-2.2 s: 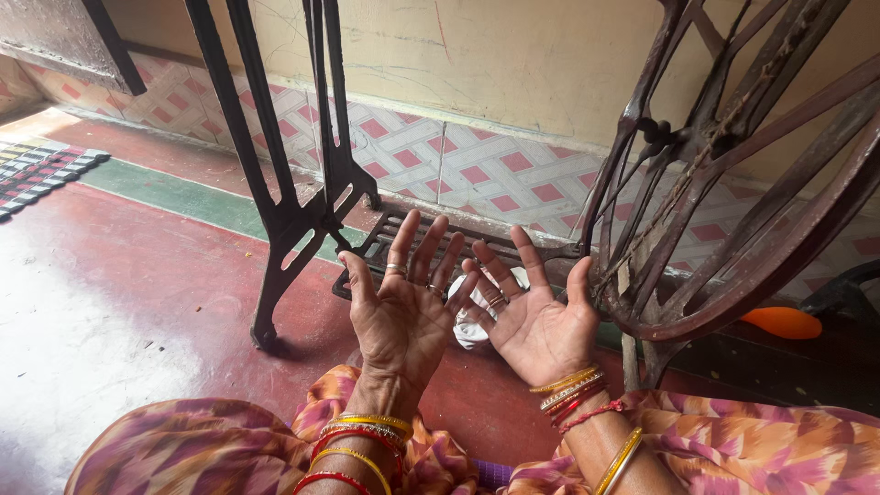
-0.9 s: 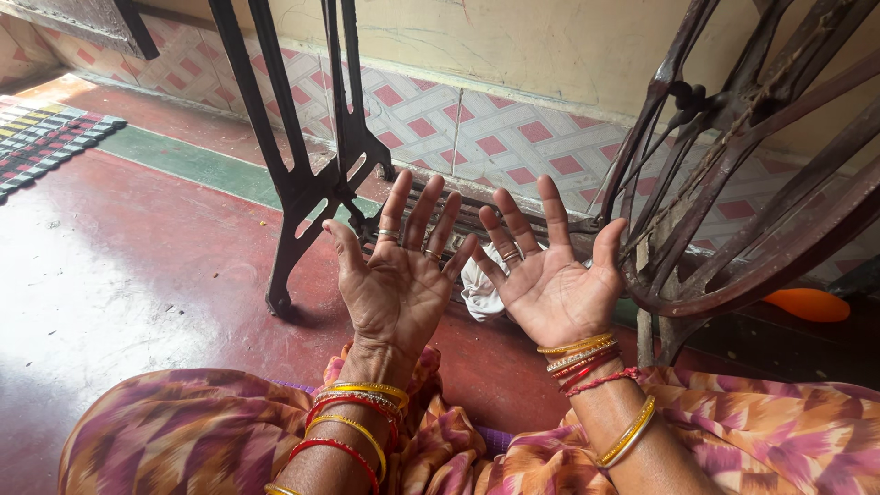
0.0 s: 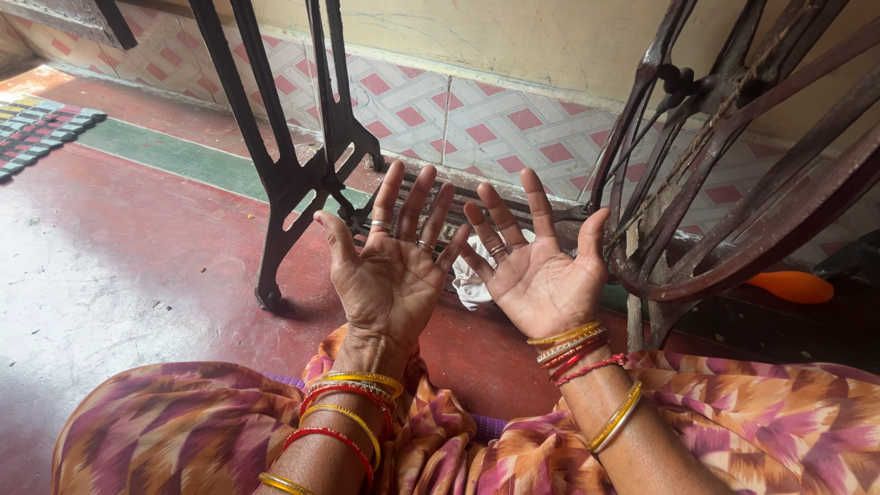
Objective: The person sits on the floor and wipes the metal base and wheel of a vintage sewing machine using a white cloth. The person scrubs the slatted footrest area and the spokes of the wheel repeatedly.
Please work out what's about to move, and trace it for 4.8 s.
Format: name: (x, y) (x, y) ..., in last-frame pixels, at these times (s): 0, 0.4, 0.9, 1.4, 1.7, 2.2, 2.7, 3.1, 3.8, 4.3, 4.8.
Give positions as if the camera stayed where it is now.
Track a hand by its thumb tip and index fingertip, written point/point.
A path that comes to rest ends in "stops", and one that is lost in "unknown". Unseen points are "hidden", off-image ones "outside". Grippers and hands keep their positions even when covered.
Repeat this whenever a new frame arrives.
white cloth: (476, 276) (476, 276) (488, 266) (483, 313) (475, 259) (469, 255) (396, 231) (459, 252) (408, 235) (419, 232) (438, 214)
left hand: (312, 213)/(399, 163) (298, 220)/(382, 169) (351, 131)/(359, 139) (580, 120)/(602, 144) (489, 80)/(514, 94) (372, 171)/(381, 173) (365, 174)/(373, 185) (379, 181)/(382, 194) (369, 178)/(378, 200) (369, 157)/(378, 173) (372, 161)/(381, 181)
right hand: (615, 208)/(527, 169) (578, 195)/(522, 171) (464, 262)/(505, 218) (461, 317)/(470, 255) (462, 295)/(469, 237) (462, 286)/(462, 236) (396, 260)/(383, 217) (460, 279)/(455, 232) (409, 271)/(397, 231) (424, 264)/(416, 226) (446, 239)/(434, 205)

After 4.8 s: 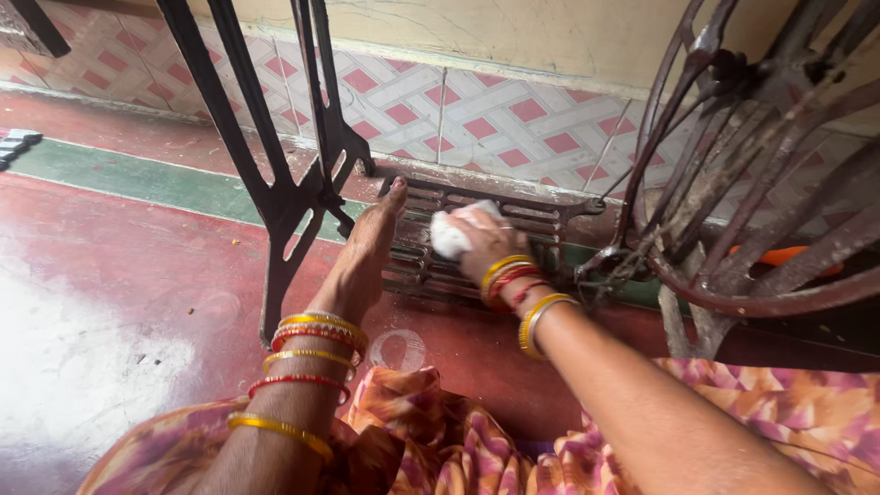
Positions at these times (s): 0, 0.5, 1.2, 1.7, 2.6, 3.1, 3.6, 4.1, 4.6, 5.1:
white cloth: (458, 230) (465, 255) (478, 299) (405, 305) (413, 301) (443, 264) (473, 243) (450, 200) (505, 211) (494, 236)
left hand: (397, 188)/(396, 201) (362, 171)/(418, 178) (330, 136)/(407, 129) (353, 149)/(430, 151) (380, 152)/(444, 160) (376, 141)/(429, 142) (379, 146)/(435, 148) (371, 139)/(430, 140) (362, 135)/(424, 142) (355, 137)/(417, 137)
right hand: (468, 255)/(450, 220) (417, 271)/(410, 245) (520, 326)/(460, 296) (434, 314)/(393, 291) (437, 307)/(397, 281) (458, 294)/(441, 256) (492, 274)/(466, 234) (431, 243)/(424, 208) (522, 235)/(511, 202) (405, 234)/(397, 199)

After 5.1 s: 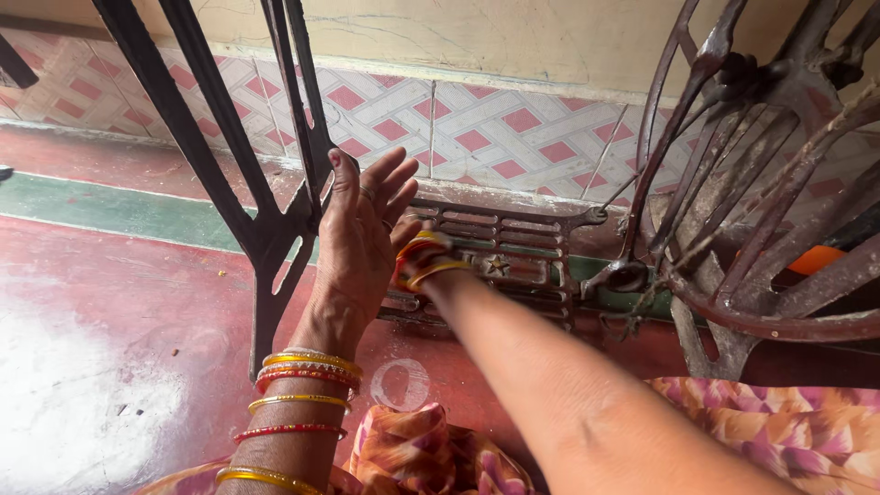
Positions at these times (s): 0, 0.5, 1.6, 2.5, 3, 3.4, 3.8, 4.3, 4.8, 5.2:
white cloth: (489, 247) (476, 285) (489, 315) (514, 291) (407, 275) (514, 232) (362, 231) (516, 216) (494, 251) (470, 291)
left hand: (331, 157)/(401, 151) (329, 161)/(404, 157) (346, 164)/(423, 159) (397, 172)/(452, 174) (411, 190)/(445, 197) (431, 201)/(419, 210) (406, 196)/(412, 211) (412, 182)/(407, 194) (367, 179)/(381, 200) (386, 192)/(393, 195)
right hand: (396, 251)/(385, 214) (493, 305)/(463, 273) (516, 344)/(485, 302) (528, 314)/(510, 274) (408, 294)/(400, 264) (523, 251)/(512, 218) (383, 244)/(391, 220) (516, 238)/(514, 201) (358, 257)/(355, 234) (501, 325)/(462, 288)

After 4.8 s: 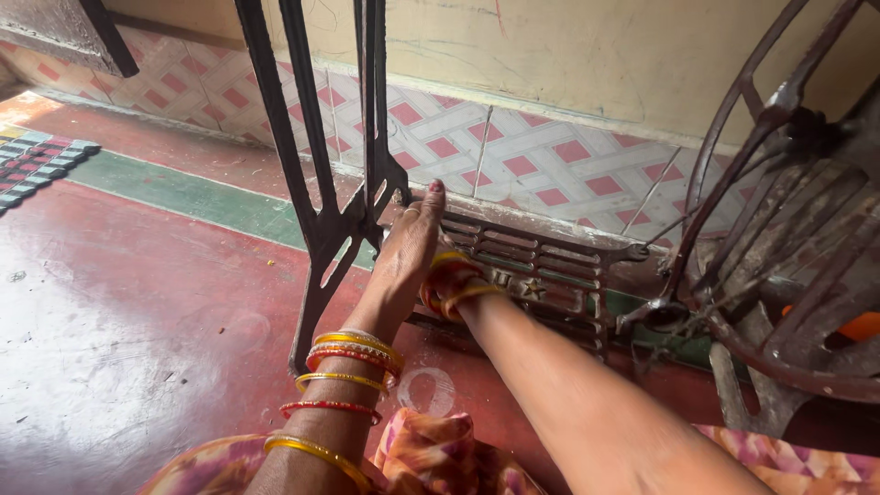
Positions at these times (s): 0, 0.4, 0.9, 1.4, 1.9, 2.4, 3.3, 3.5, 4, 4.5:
white cloth: (535, 275) (509, 310) (445, 288) (546, 338) (423, 310) (516, 321) (543, 274) (467, 246) (543, 258) (480, 208)
left hand: (432, 189)/(436, 211) (454, 204)/(450, 208) (464, 211)/(452, 228) (473, 217)/(465, 231) (467, 211)/(465, 231) (468, 208)/(458, 222) (445, 193)/(439, 207) (444, 197)/(434, 210) (451, 195)/(438, 208) (454, 183)/(452, 202)
right hand: (402, 264)/(401, 241) (537, 348)/(502, 306) (412, 320)/(414, 307) (579, 382)/(542, 322) (422, 340)/(410, 313) (537, 353)/(512, 313) (554, 297)/(542, 257) (473, 266)/(466, 227) (556, 281)/(542, 244) (445, 232)/(452, 205)

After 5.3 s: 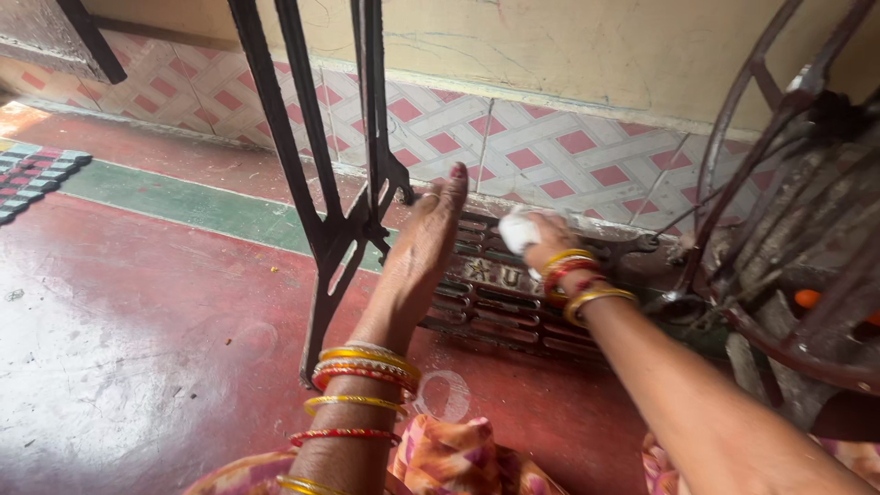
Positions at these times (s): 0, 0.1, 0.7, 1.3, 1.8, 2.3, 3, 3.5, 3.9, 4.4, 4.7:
white cloth: (520, 231) (473, 217) (546, 253) (453, 262) (546, 318) (440, 308) (445, 287) (526, 333) (450, 282) (562, 329) (471, 299)
left hand: (456, 167)/(448, 182) (451, 167)/(444, 186) (448, 171)/(433, 192) (446, 180)/(444, 206) (452, 181)/(456, 201) (455, 196)/(457, 217) (463, 191)/(460, 203) (474, 189)/(476, 206) (469, 192)/(470, 211) (487, 203)/(485, 220) (507, 203)/(503, 220)
right hand: (530, 252)/(526, 216) (468, 234)/(466, 215) (565, 278)/(543, 241) (436, 298)/(416, 265) (573, 353)/(541, 311) (460, 345)/(435, 302) (438, 324)/(427, 275) (544, 376)/(515, 325) (441, 318)/(431, 270) (575, 361)/(553, 308) (470, 332)/(457, 286)

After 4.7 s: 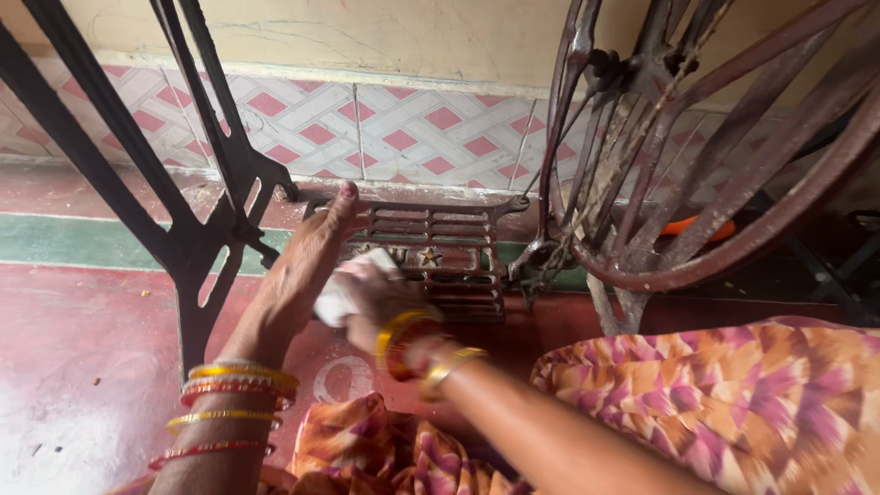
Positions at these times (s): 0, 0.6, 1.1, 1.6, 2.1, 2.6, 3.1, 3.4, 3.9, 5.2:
white cloth: (349, 287) (428, 281) (312, 252) (435, 280) (331, 270) (416, 240) (357, 273) (454, 286) (323, 279) (439, 237)
left hand: (338, 191)/(359, 207) (316, 170)/(327, 159) (281, 158)/(302, 150) (303, 158)/(331, 152) (242, 142)/(323, 137) (215, 127)/(319, 122) (239, 142)/(340, 139) (294, 143)/(385, 147) (390, 187)/(449, 190) (252, 144)/(343, 142)
right hand: (352, 319)/(334, 278) (442, 306)/(416, 269) (304, 303)/(276, 257) (447, 309)/(427, 269) (337, 298)/(309, 262) (420, 268)/(411, 225) (378, 304)/(349, 273) (474, 310)/(443, 276) (376, 317)/(347, 294) (448, 255)/(441, 222)

